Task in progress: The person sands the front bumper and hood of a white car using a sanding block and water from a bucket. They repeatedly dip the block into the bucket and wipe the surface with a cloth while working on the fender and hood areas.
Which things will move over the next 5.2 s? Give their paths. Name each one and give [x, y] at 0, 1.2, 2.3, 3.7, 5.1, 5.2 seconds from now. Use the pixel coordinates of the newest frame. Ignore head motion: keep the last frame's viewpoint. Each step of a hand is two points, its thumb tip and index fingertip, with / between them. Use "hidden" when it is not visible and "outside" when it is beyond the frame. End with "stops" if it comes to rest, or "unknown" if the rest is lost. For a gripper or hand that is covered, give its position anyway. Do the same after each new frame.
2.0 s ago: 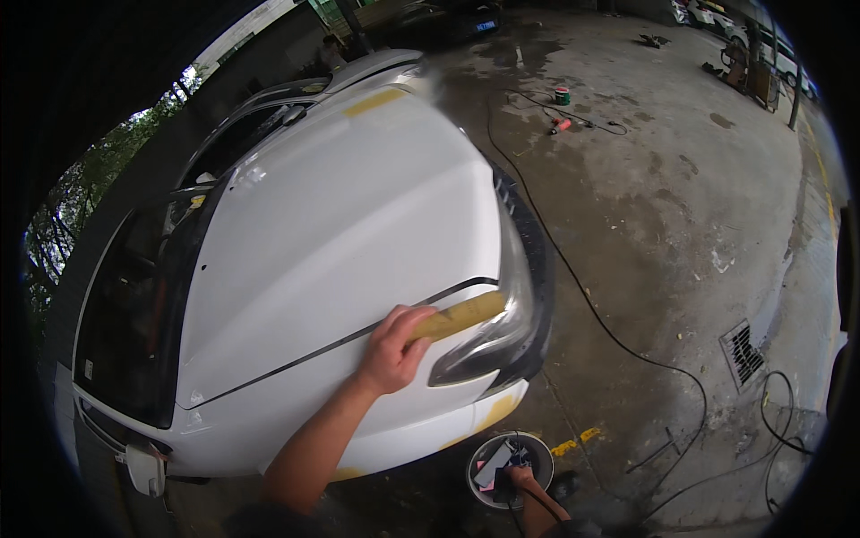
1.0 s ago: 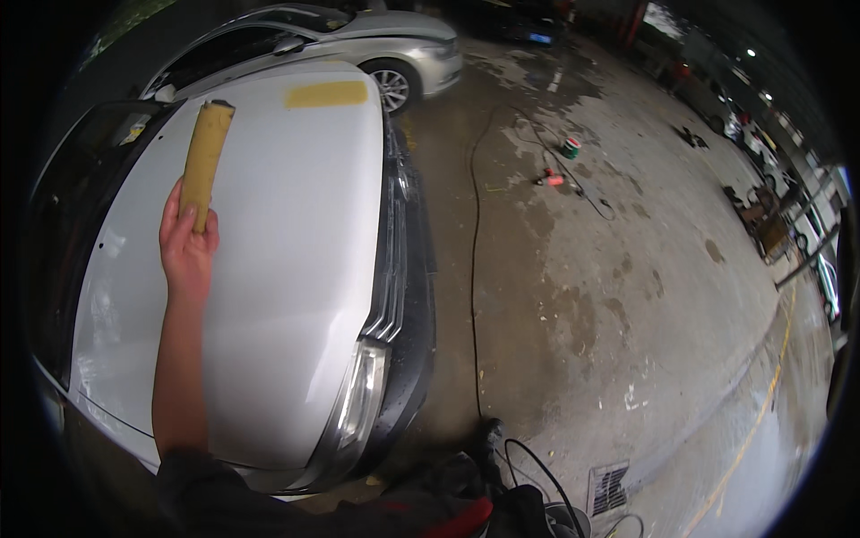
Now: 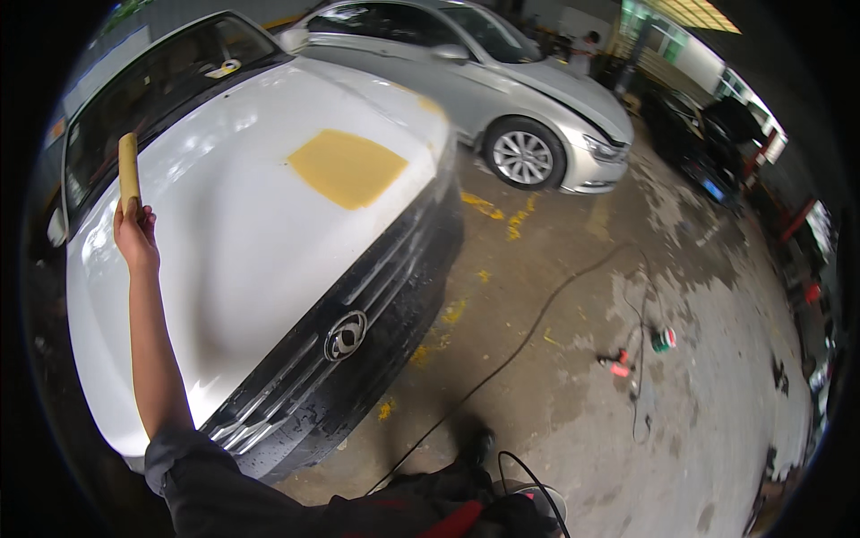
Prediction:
white water bucket: [535, 508] [488, 272] [481, 260] stops
yellow and black sandpaper sheet: [129, 175] [268, 189] [373, 90] [400, 75] stops
yellow and black sandpaper sheet: [129, 175] [268, 189] [373, 90] [400, 75] stops
black sanding pad: hidden [508, 296] [538, 209] [484, 136] [486, 162] [483, 167]
left hand: [129, 203]/[128, 196] [274, 214]/[235, 216] [371, 106]/[359, 94] [480, 136]/[473, 136] [516, 307]/[511, 313] [518, 303]/[512, 310]
right hand: [546, 486]/[541, 488] [491, 283]/[489, 287] [536, 199]/[537, 199] [489, 125]/[478, 126] [488, 160]/[485, 160] [486, 160]/[482, 158]

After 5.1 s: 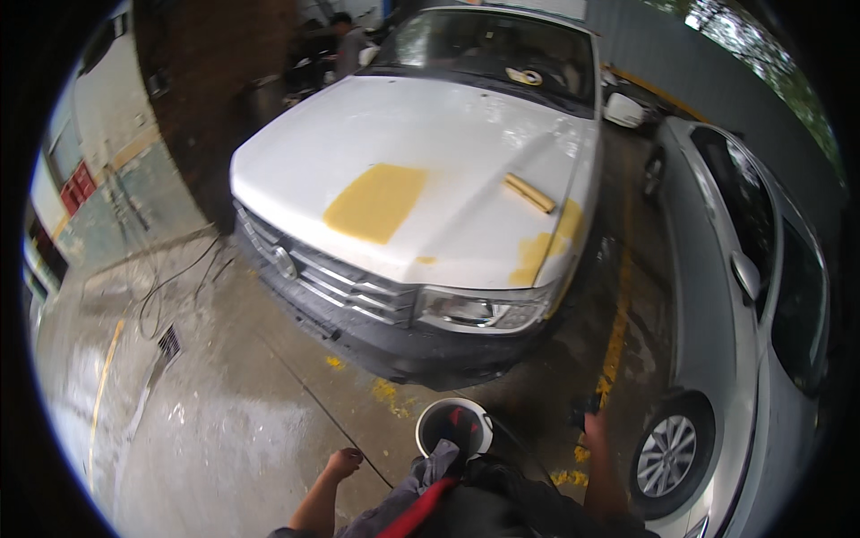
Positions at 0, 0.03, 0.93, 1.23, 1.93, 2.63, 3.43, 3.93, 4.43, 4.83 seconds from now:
yellow and black sandpaper sheet: [529, 192] [529, 192] [510, 292] [566, 299] [604, 225] [604, 179] [587, 155] [564, 165] [588, 244] [594, 272]
yellow and black sandpaper sheet: [529, 192] [529, 192] [508, 293] [560, 286] [597, 221] [591, 171] [579, 155] [581, 162] [535, 106] [535, 98]
left hand: [362, 457]/[361, 455] [364, 459]/[363, 456] [509, 340]/[487, 332] [558, 327]/[546, 322] [598, 240]/[578, 241] [594, 189]/[584, 189] [569, 155]/[554, 164] [561, 164]/[553, 167] [583, 251]/[575, 253] [583, 286]/[576, 285]
right hand: [585, 409]/[590, 407] [584, 406]/[591, 403] [511, 311]/[503, 287] [558, 300]/[550, 293] [594, 233]/[588, 226] [589, 181]/[584, 180] [580, 167]/[573, 161] [576, 166]/[570, 163] [537, 111]/[537, 106] [543, 107]/[540, 99]

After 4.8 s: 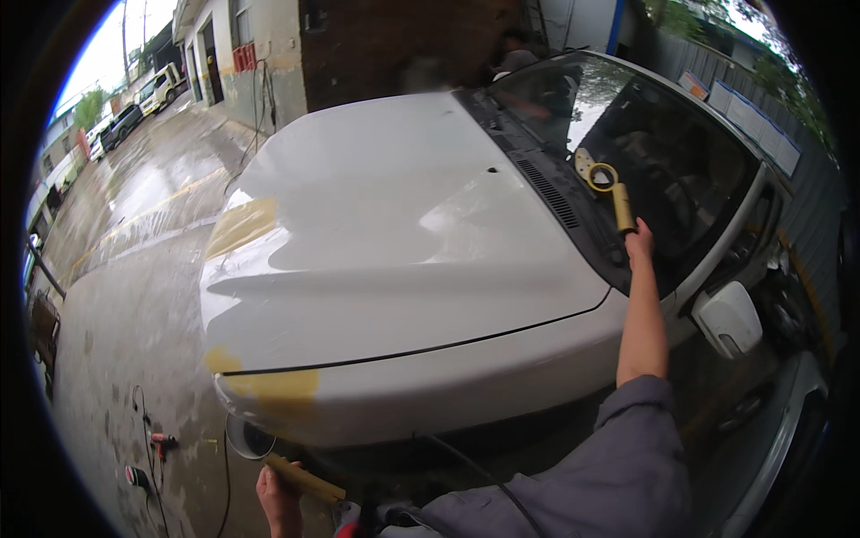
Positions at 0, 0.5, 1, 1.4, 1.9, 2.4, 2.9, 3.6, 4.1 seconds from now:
yellow and black sandpaper sheet: [305, 479] [270, 488] [274, 474] [278, 462] [285, 375] [312, 340] [345, 299] [316, 327] [557, 294]
yellow and black sandpaper sheet: [623, 210] [455, 237] [616, 205] [590, 211] stops
blue cloth: hidden hidden hidden hidden [249, 433] [249, 433] [251, 437] [162, 265] [369, 201]
left hand: [265, 462]/[280, 459] [245, 464]/[260, 465] [226, 474]/[236, 476] [260, 452]/[270, 454] [226, 415]/[235, 401] [264, 437]/[256, 433] [254, 450]/[253, 447] [151, 254]/[156, 251] [331, 233]/[332, 197]
right hand: [631, 231]/[636, 217] [481, 265]/[486, 249] [622, 229]/[629, 223] [523, 243]/[530, 222] [279, 362]/[282, 354] [355, 252]/[368, 245] [346, 293]/[349, 287] [315, 302]/[310, 307] [563, 274]/[550, 281]

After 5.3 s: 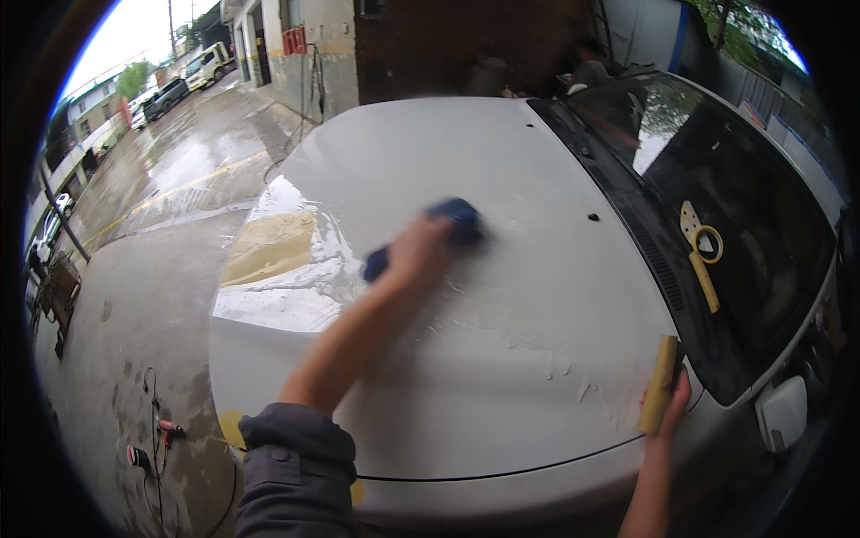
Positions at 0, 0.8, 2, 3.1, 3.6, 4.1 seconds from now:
yellow and black sandpaper sheet: [660, 385] [662, 372] [470, 279] [416, 339] [379, 296] [378, 285]
blue cloth: [433, 235] [576, 311] [301, 333] [268, 311] [242, 304] [248, 297]
left hand: [446, 247]/[450, 228] [594, 329]/[598, 319] [348, 337]/[330, 322] [309, 303]/[286, 298] [275, 301]/[259, 295] [275, 297]/[262, 294]
right hand: [674, 368]/[664, 372] [667, 361]/[660, 363] [481, 277]/[480, 280] [427, 354]/[403, 334] [363, 317]/[360, 279] [363, 312]/[355, 280]

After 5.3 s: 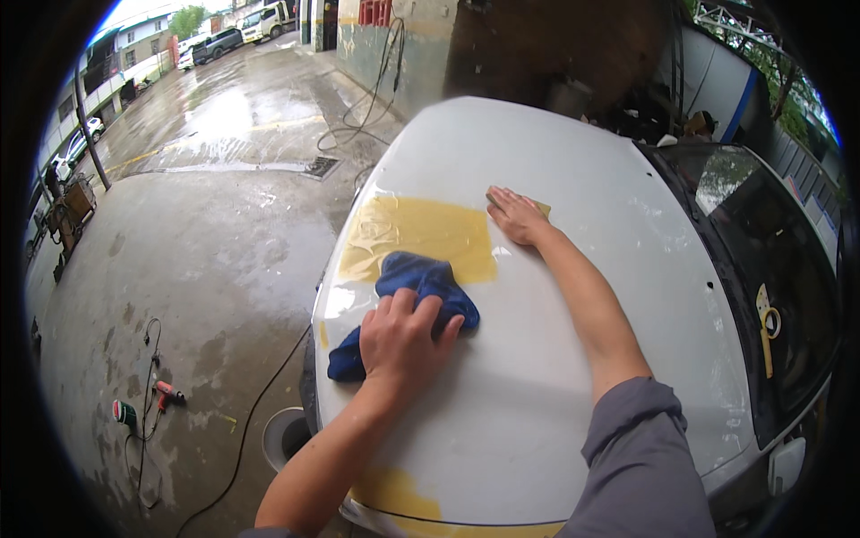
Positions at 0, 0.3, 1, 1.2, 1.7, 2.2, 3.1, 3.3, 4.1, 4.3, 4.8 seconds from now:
yellow and black sandpaper sheet: [520, 210] [512, 264] [547, 213] [512, 271] [528, 277] [538, 241] [550, 223] [537, 244] [517, 252] [509, 192] [532, 222]
blue cloth: [406, 303] [378, 313] [414, 302] [378, 312] [382, 312] [392, 309] [408, 304] [391, 309] [387, 311] [401, 302] [404, 304]
left hand: [451, 326]/[435, 313] [430, 326]/[413, 314] [452, 323]/[438, 310] [428, 327]/[412, 314] [424, 328]/[409, 313] [439, 328]/[424, 313] [448, 327]/[433, 311] [436, 329]/[422, 314] [434, 331]/[419, 316] [451, 330]/[438, 314] [449, 327]/[435, 311]
right hand: [489, 215]/[490, 194] [504, 279]/[490, 252] [515, 224]/[515, 202] [500, 283]/[492, 253] [512, 288]/[502, 261] [523, 249]/[518, 227] [525, 228]/[522, 212] [518, 247]/[511, 229] [493, 259]/[488, 231] [486, 202]/[487, 184] [514, 239]/[510, 219]

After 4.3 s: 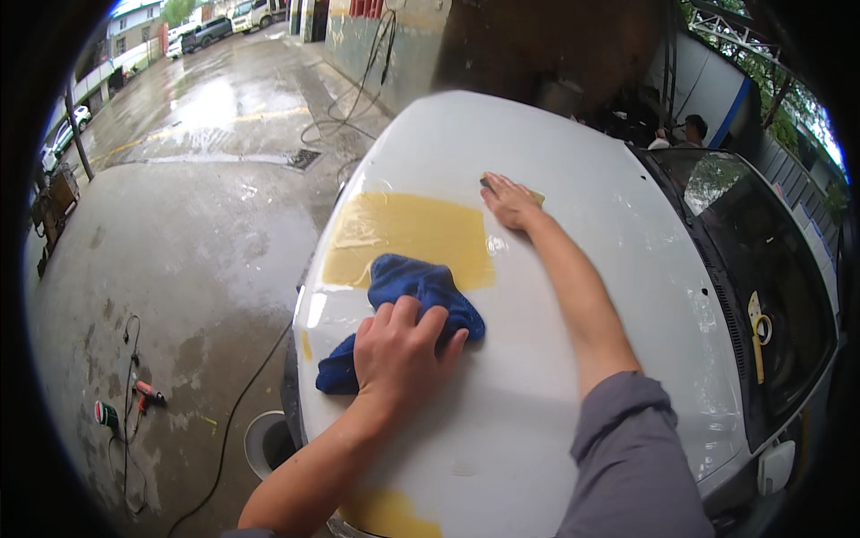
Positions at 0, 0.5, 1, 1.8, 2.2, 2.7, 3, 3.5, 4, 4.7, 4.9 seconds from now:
yellow and black sandpaper sheet: [512, 194] [537, 226] [537, 237] [533, 317] [544, 316] [560, 370] [555, 309] [555, 372] [574, 382] [590, 354] [615, 363]
blue cloth: [402, 309] [406, 312] [402, 315] [396, 321] [406, 311] [397, 318] [409, 312] [388, 319] [392, 314] [602, 290] [639, 303]
left hand: [455, 340]/[442, 323] [453, 337]/[438, 320] [449, 337]/[433, 322] [448, 332]/[431, 297] [455, 331]/[442, 301] [453, 330]/[437, 305] [464, 326]/[447, 302] [455, 327]/[439, 304] [450, 327]/[432, 297] [642, 307]/[633, 288] [672, 324]/[665, 304]
right hand: [488, 203]/[490, 184] [519, 243]/[514, 222] [522, 252]/[513, 235] [512, 347]/[498, 311] [524, 342]/[512, 307] [545, 392]/[526, 358] [541, 350]/[526, 321] [544, 387]/[524, 352] [557, 403]/[538, 369] [558, 389]/[544, 354] [582, 388]/[565, 361]

